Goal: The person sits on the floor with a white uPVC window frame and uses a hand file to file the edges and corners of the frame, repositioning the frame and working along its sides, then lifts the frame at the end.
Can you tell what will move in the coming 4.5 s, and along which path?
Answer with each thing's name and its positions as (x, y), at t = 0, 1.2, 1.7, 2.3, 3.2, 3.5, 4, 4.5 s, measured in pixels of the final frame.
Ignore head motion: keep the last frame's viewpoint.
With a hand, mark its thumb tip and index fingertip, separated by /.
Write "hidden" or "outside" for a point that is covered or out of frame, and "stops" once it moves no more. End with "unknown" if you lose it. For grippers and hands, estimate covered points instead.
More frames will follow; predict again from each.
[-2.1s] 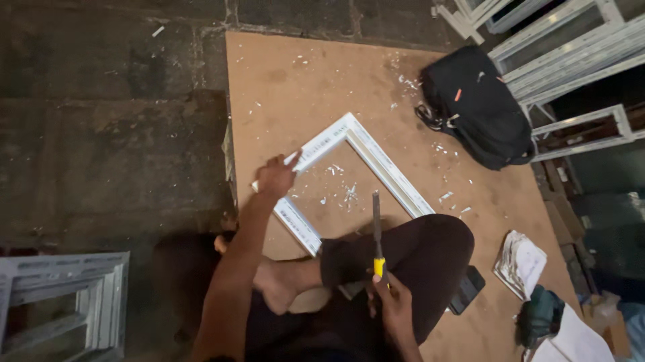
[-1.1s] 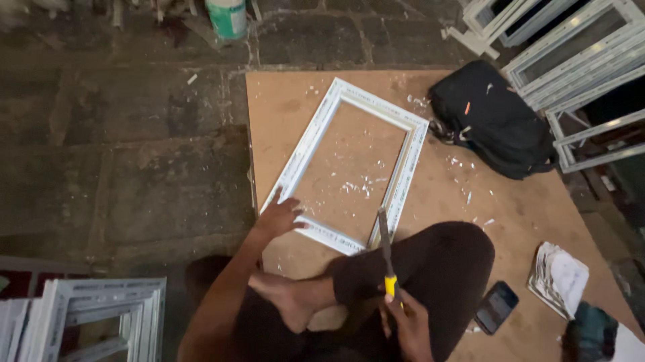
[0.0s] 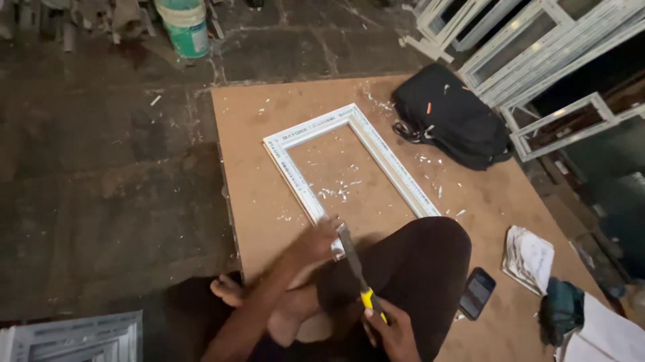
white uPVC window frame: (355, 189) (346, 248) (357, 241) (357, 237) (356, 243) (357, 242) (363, 248) (364, 249)
hand file with yellow and black handle: (363, 285) (343, 265) (365, 205) (339, 147) (333, 153) (341, 170) (383, 199) (386, 195)
left hand: (341, 252)/(344, 233) (278, 237)/(292, 237) (323, 205)/(328, 209) (308, 189)/(309, 178) (312, 188)/(310, 178) (310, 184)/(309, 176) (307, 179)/(307, 180) (304, 177)/(304, 176)
right hand: (367, 310)/(360, 305) (358, 288)/(360, 279) (336, 207)/(337, 198) (317, 163)/(320, 163) (313, 161)/(314, 160) (326, 186)/(333, 185) (356, 204)/(357, 204) (355, 198)/(356, 198)

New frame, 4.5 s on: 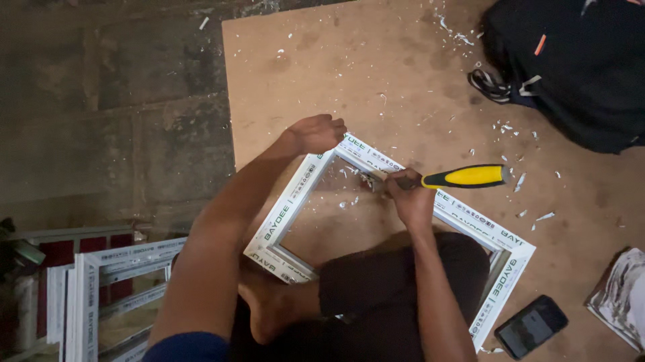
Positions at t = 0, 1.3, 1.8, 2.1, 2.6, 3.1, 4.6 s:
hand file with yellow and black handle: (433, 181) (378, 205) (362, 195) (362, 196) (363, 193) stops
left hand: (331, 140)/(332, 139) (333, 170)/(335, 176) (333, 135)/(333, 140) (335, 139)/(327, 135) (331, 140)/(328, 137) (347, 158)/(330, 129) (341, 144)/(331, 124)
right hand: (389, 179)/(391, 179) (343, 184)/(341, 180) (364, 216)/(367, 210) (366, 212)/(369, 206) (367, 205)/(367, 210) (364, 204)/(369, 203) (365, 202)/(372, 200)

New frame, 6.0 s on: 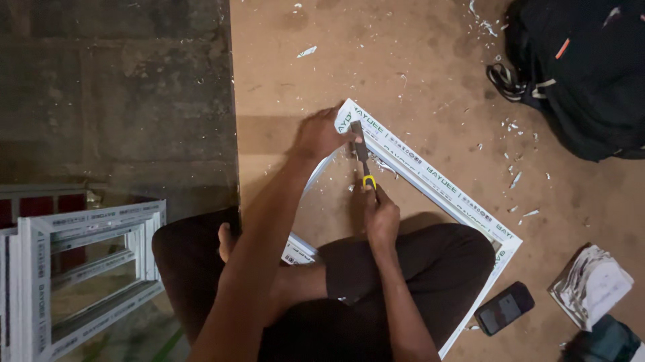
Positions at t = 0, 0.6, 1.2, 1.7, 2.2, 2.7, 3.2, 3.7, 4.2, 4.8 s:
hand file with yellow and black handle: (367, 173) (366, 170) (365, 159) (352, 138) (365, 158) (361, 154) (365, 141) (386, 180) (370, 175) (368, 172)
left hand: (358, 141)/(343, 100) (359, 136)/(341, 101) (357, 123)/(341, 101) (348, 108)/(337, 116) (356, 117)/(343, 100) (351, 115)/(342, 103) (346, 116)/(347, 110) (347, 98)/(335, 108) (345, 117)/(337, 112) (341, 119)/(340, 111)
right hand: (369, 188)/(371, 185) (368, 183)/(373, 182) (367, 174)/(368, 176) (356, 150)/(355, 149) (369, 169)/(366, 179) (363, 165)/(364, 166) (372, 151)/(363, 163) (389, 203)/(386, 197) (375, 190)/(371, 193) (373, 184)/(374, 181)

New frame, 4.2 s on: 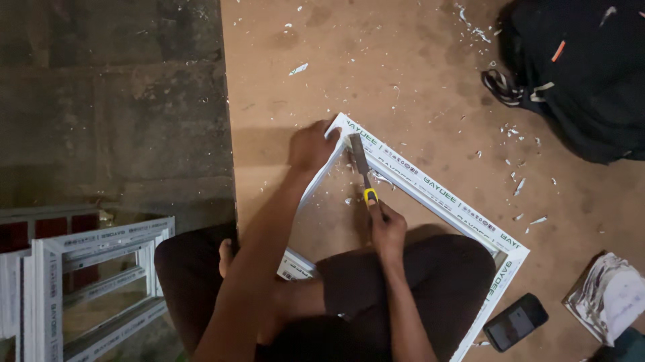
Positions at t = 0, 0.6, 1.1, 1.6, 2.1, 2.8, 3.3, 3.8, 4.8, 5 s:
hand file with yellow and black handle: (368, 187) (365, 184) (363, 176) (362, 172) (361, 169) (411, 178) (402, 173) (402, 169) (391, 167) (392, 168)
left hand: (339, 130)/(332, 125) (336, 132)/(335, 124) (336, 132)/(339, 116) (337, 129)/(338, 115) (336, 130)/(337, 117) (338, 129)/(343, 115) (331, 122)/(330, 122) stops
right hand: (373, 202)/(370, 204) (369, 196)/(372, 193) (367, 189)/(372, 189) (369, 188)/(365, 201) (367, 181)/(365, 191) (416, 196)/(408, 204) (402, 193)/(396, 198) (402, 190)/(396, 191) (391, 187)/(386, 187) (391, 187)/(386, 189)

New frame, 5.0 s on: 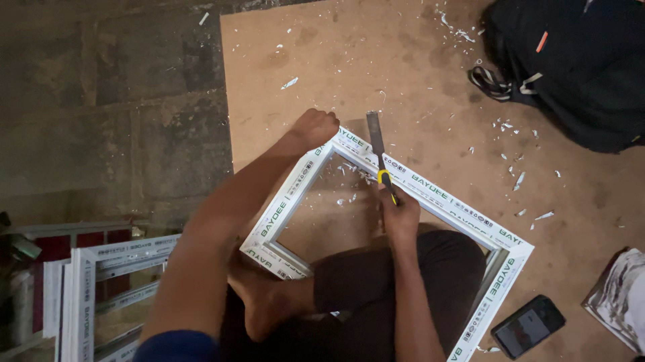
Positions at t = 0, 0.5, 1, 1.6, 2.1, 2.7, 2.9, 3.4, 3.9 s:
hand file with yellow and black handle: (382, 169) (377, 173) (377, 171) (374, 168) (357, 192) (395, 168) (381, 106) (369, 97) (361, 96)
left hand: (327, 131)/(329, 130) (332, 143)/(330, 137) (332, 135)/(335, 131) (347, 140)/(350, 130) (335, 161)/(340, 165) (355, 188)/(358, 185) (358, 194)/(357, 190) stops
right hand: (382, 187)/(379, 190) (377, 190)/(379, 188) (378, 190)/(378, 188) (375, 185)/(376, 186) (366, 225)/(371, 200) (364, 162)/(358, 155) (350, 118)/(348, 119) (340, 112)/(338, 115) (336, 114)/(336, 119)

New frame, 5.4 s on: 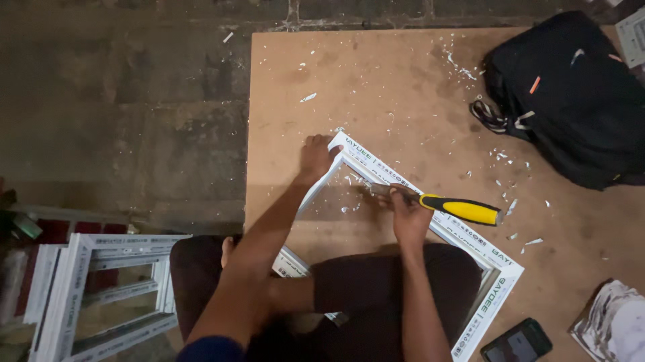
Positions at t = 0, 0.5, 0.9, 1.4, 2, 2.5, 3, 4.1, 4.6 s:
hand file with yellow and black handle: (428, 202) (426, 201) (420, 206) (385, 217) (355, 200) (359, 198) (358, 194) (358, 184) (356, 186)
left hand: (342, 143)/(336, 136) (339, 141)/(333, 142) (341, 129)/(333, 137) (347, 165)/(355, 167) (349, 142)/(335, 132) (348, 158)/(335, 143) (348, 154)/(336, 143) (351, 160)/(342, 138) (350, 158)/(337, 136)
right hand: (394, 191)/(394, 184) (390, 191)/(390, 185) (386, 193)/(386, 186) (361, 203)/(362, 185) (353, 216)/(361, 203) (362, 207)/(367, 203) (361, 201)/(363, 205) (360, 192)/(364, 190) (355, 189)/(357, 186)

